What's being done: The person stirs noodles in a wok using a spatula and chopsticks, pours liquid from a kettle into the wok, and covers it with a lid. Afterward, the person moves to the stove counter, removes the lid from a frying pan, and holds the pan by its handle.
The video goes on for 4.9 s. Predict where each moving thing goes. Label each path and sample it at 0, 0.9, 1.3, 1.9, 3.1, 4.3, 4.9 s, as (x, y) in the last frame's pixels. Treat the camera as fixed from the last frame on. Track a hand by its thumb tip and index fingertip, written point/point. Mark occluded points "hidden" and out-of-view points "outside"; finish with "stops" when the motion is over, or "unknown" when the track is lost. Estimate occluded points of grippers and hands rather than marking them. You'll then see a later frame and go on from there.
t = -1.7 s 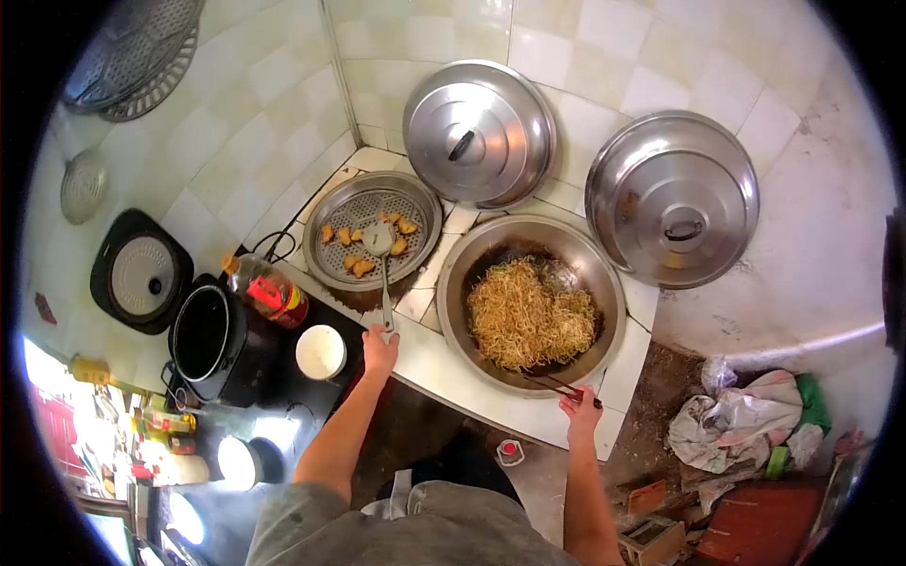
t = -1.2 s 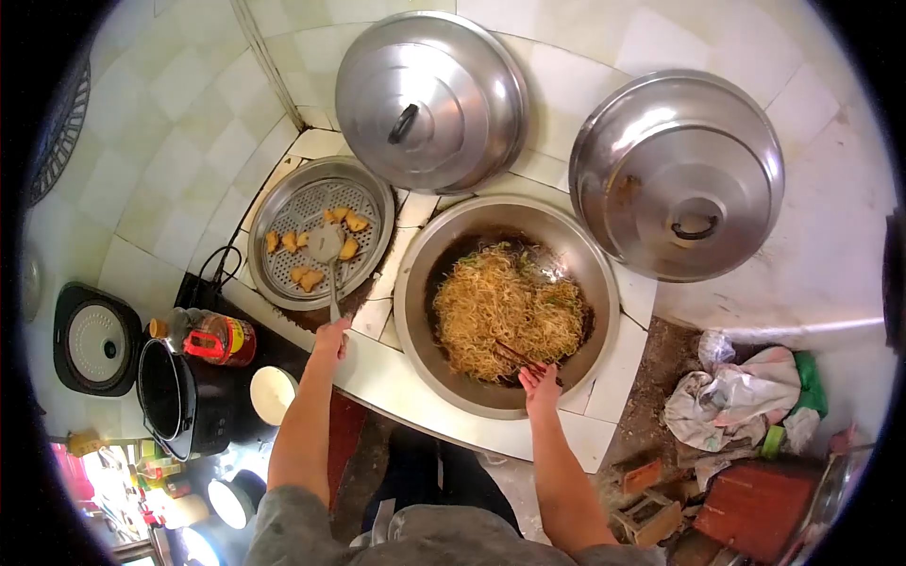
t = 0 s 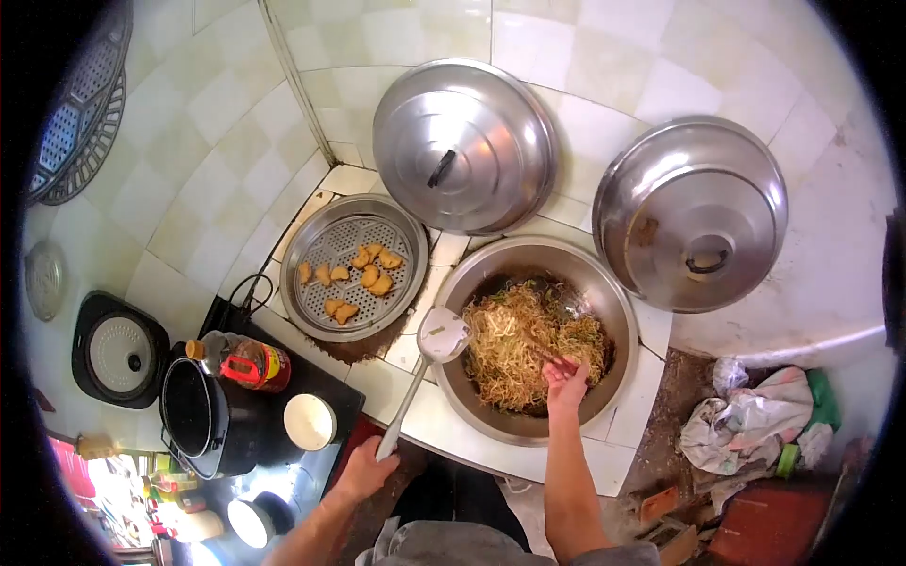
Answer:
long metal spatula: (420, 372) (489, 376) (500, 361) (476, 355) (469, 358) (469, 379) (461, 330)
pair of brown chopsticks: (548, 355) (575, 376) (571, 359) (566, 377) (545, 370) (548, 389) (575, 386)
left hand: (398, 458)/(390, 450) (483, 390)/(474, 387) (499, 382)/(492, 382) (462, 388)/(458, 386) (442, 404)/(435, 398) (440, 437)/(435, 436) (434, 382)/(423, 371)
right hand: (588, 362)/(566, 359) (591, 382)/(581, 378) (583, 357)/(571, 356) (589, 376)/(572, 370) (563, 367)/(555, 367) (568, 386)/(554, 385) (594, 389)/(583, 385)

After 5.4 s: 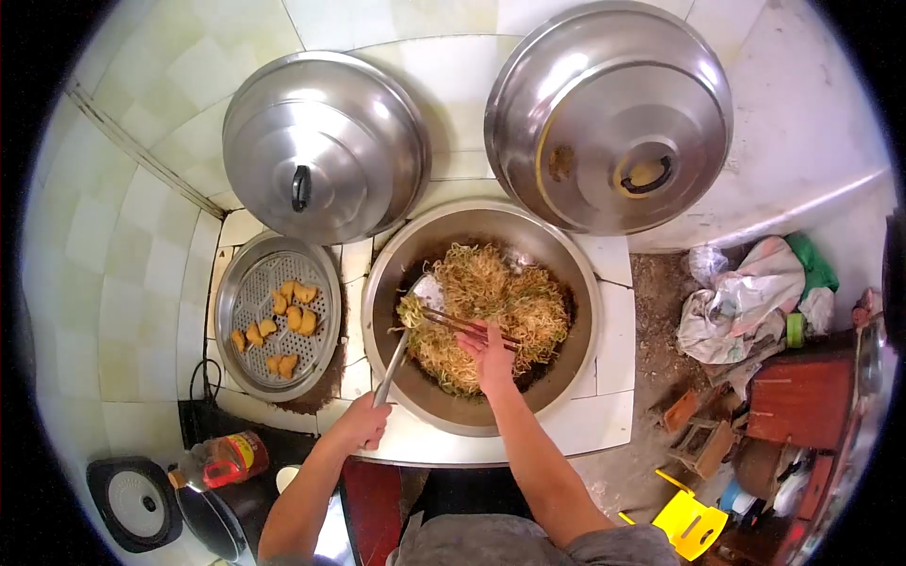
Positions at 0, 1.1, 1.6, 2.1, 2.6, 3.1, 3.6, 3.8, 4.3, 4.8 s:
long metal spatula: (403, 340) (387, 333) (392, 306) (405, 317) (396, 299) (446, 265) (464, 315) (437, 333) (388, 323) (489, 425)
pair of brown chopsticks: (469, 327) (513, 319) (538, 311) (521, 323) (532, 328) (526, 350) (535, 377) (524, 380) (489, 384) (588, 379)
heap of fried noodles: (488, 314) (478, 317) (479, 313) (478, 316) (485, 314) (497, 318) (507, 331) (504, 334) (479, 334) (486, 336)
left hand: (389, 410)/(384, 410) (372, 432)/(368, 431) (386, 370)/(374, 367) (392, 391)/(390, 385) (369, 392)/(357, 386) (415, 301)/(409, 293) (425, 337)/(426, 330) (380, 360)/(379, 353) (352, 365)/(347, 359) (465, 435)/(464, 450)
right hand: (494, 322)/(475, 323) (541, 317)/(522, 314) (553, 307)/(544, 307) (530, 314)/(517, 311) (548, 318)/(530, 314) (541, 351)/(531, 345) (554, 381)/(541, 374) (540, 382)/(528, 376) (501, 381)/(495, 375) (602, 376)/(590, 374)

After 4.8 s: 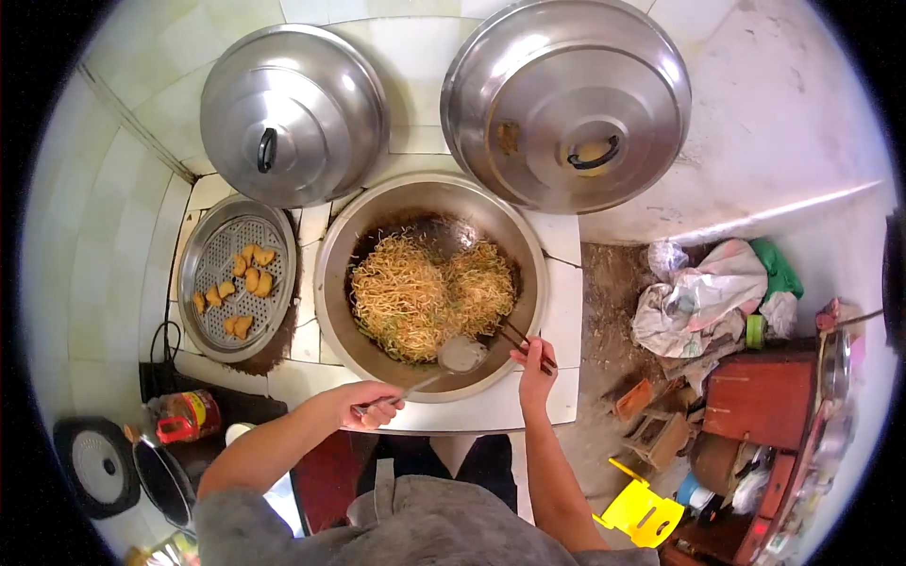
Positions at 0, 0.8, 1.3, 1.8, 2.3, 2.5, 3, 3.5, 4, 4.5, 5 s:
long metal spatula: (425, 382) (473, 310) (468, 309) (464, 362) (461, 335) (445, 332) (457, 317) (423, 261) (471, 315) (483, 324) (460, 292)
pair of brown chopsticks: (525, 345) (522, 295) (552, 314) (548, 309) (563, 293) (551, 302) (543, 291) (560, 308) (557, 313) (565, 314) (547, 316)
heap of fried noodles: (425, 294) (440, 281) (447, 288) (453, 295) (453, 292) (445, 294) (449, 291) (456, 287) (465, 287) (462, 287) (447, 288)
left hand: (402, 391)/(399, 405) (473, 333)/(476, 346) (468, 367)/(458, 363) (470, 417)/(458, 420) (467, 413)/(454, 418) (449, 407)/(435, 408) (462, 384)/(449, 388) (427, 304)/(416, 304) (449, 359)/(434, 356) (455, 386)/(449, 380) (455, 340)/(446, 341)
right hand: (539, 342)/(528, 341) (517, 289)/(515, 281) (558, 312)/(550, 307) (550, 302)/(541, 299) (563, 281)/(552, 283) (565, 290)/(556, 291) (565, 282)/(552, 285) (575, 302)/(564, 303) (568, 308)/(559, 308) (576, 309)/(568, 308) (553, 308)/(546, 309)

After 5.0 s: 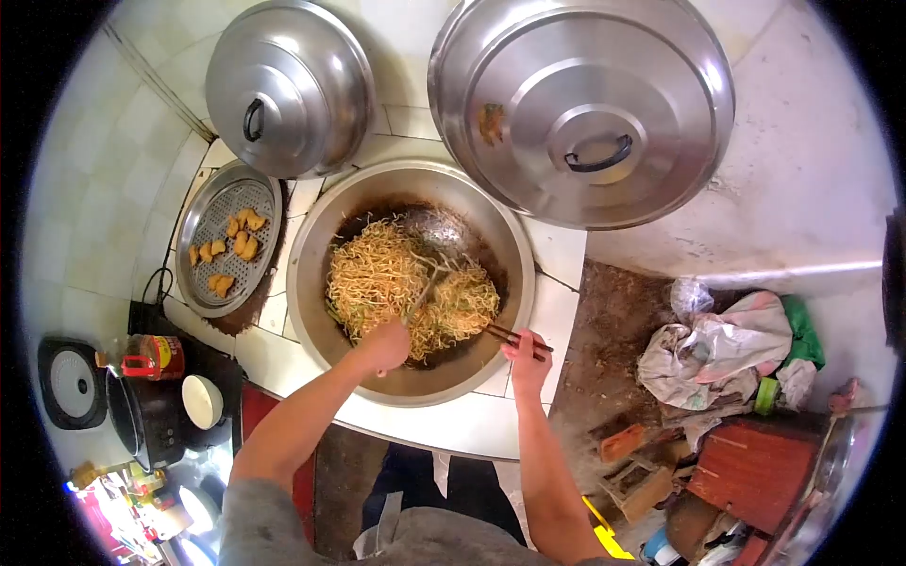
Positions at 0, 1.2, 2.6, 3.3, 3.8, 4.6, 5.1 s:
long metal spatula: (422, 294) (398, 343) (410, 327) (399, 335) (361, 371) (409, 349) (405, 331)
pair of brown chopsticks: (518, 341) (516, 343) (489, 355) (504, 348) (496, 353) (489, 356) (518, 336)
left hand: (404, 345)/(396, 344) (392, 397)/(380, 392) (414, 389)/(405, 386) (389, 397)/(381, 399) (351, 446)/(337, 439) (409, 402)/(406, 402) (392, 398)/(383, 399)
right hand: (526, 334)/(520, 333) (523, 337)/(516, 336) (492, 343)/(488, 342) (502, 340)/(497, 334) (490, 348)/(487, 342) (483, 346)/(478, 344) (526, 331)/(519, 327)

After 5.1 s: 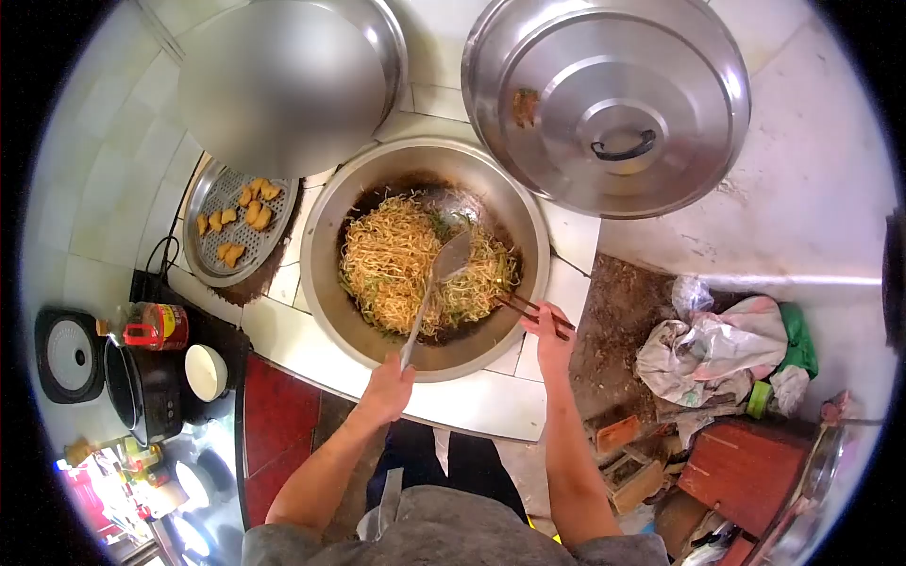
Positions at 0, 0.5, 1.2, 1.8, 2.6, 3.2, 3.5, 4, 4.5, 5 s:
long metal spatula: (426, 303) (411, 316) (438, 322) (437, 292) (399, 336) (372, 323) (345, 317) (357, 322) (351, 317) (325, 308)
pair of brown chopsticks: (535, 314) (536, 321) (508, 327) (535, 292) (515, 293) (526, 291) (486, 331) (496, 295) (489, 274) (452, 270)
heap of fried noodles: (422, 267) (421, 267) (419, 268) (420, 269) (412, 268) (399, 267) stops
left hand: (411, 369)/(399, 371) (403, 380)/(394, 382) (417, 391)/(405, 385) (411, 349)/(405, 343) (391, 407)/(377, 404) (366, 401)/(355, 402) (354, 397)/(344, 399) (362, 404)/(353, 404) (359, 400)/(350, 404) (338, 383)/(329, 388)
right hand: (544, 309)/(536, 306) (543, 315)/(536, 313) (501, 321)/(497, 317) (529, 285)/(525, 280) (526, 289)/(517, 292) (562, 294)/(549, 294) (487, 316)/(477, 315) (498, 290)/(492, 296) (507, 264)/(497, 267) (464, 263)/(456, 263)

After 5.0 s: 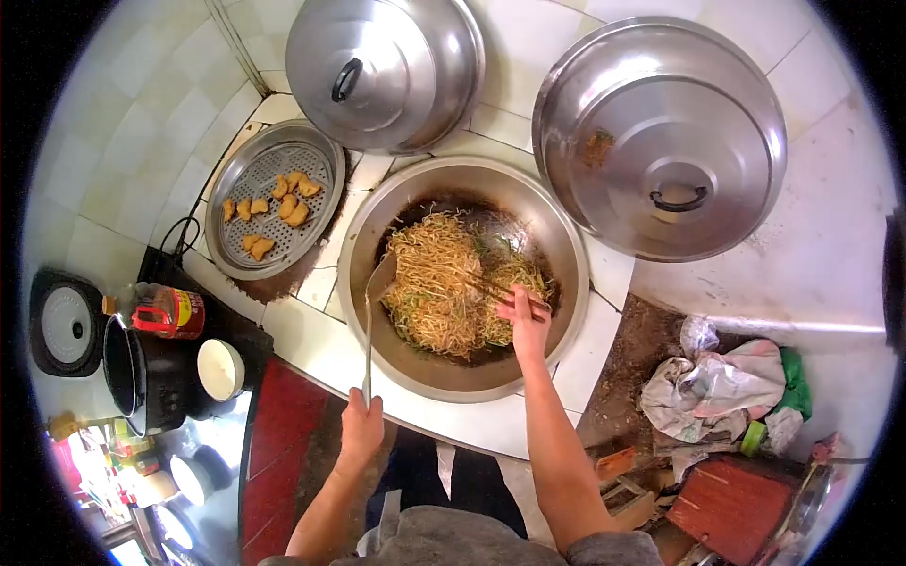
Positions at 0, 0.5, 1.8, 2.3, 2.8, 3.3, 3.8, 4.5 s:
long metal spatula: (369, 320) (362, 342) (387, 281) (404, 293) (385, 319) (384, 257) (366, 336) (375, 344)
pair of brown chopsticks: (507, 296) (519, 338) (472, 302) (506, 336) (461, 328) (499, 300) (464, 344) (509, 366)
heap of fried noodles: (453, 284) (458, 279) (461, 237) (466, 256) (460, 255) (446, 251) (415, 256) (425, 319)
left hand: (377, 399)/(365, 402) (358, 412)/(352, 414) (379, 333)/(378, 327) (358, 361)/(353, 350) (344, 411)/(338, 403) (362, 331)/(358, 322) (346, 419)/(342, 411) (393, 407)/(379, 394)
right hand: (521, 291)/(510, 290) (531, 332)/(522, 329) (482, 294)/(469, 290) (526, 328)/(510, 330) (470, 319)/(457, 319) (511, 295)/(499, 295) (476, 337)/(467, 338) (522, 356)/(511, 353)

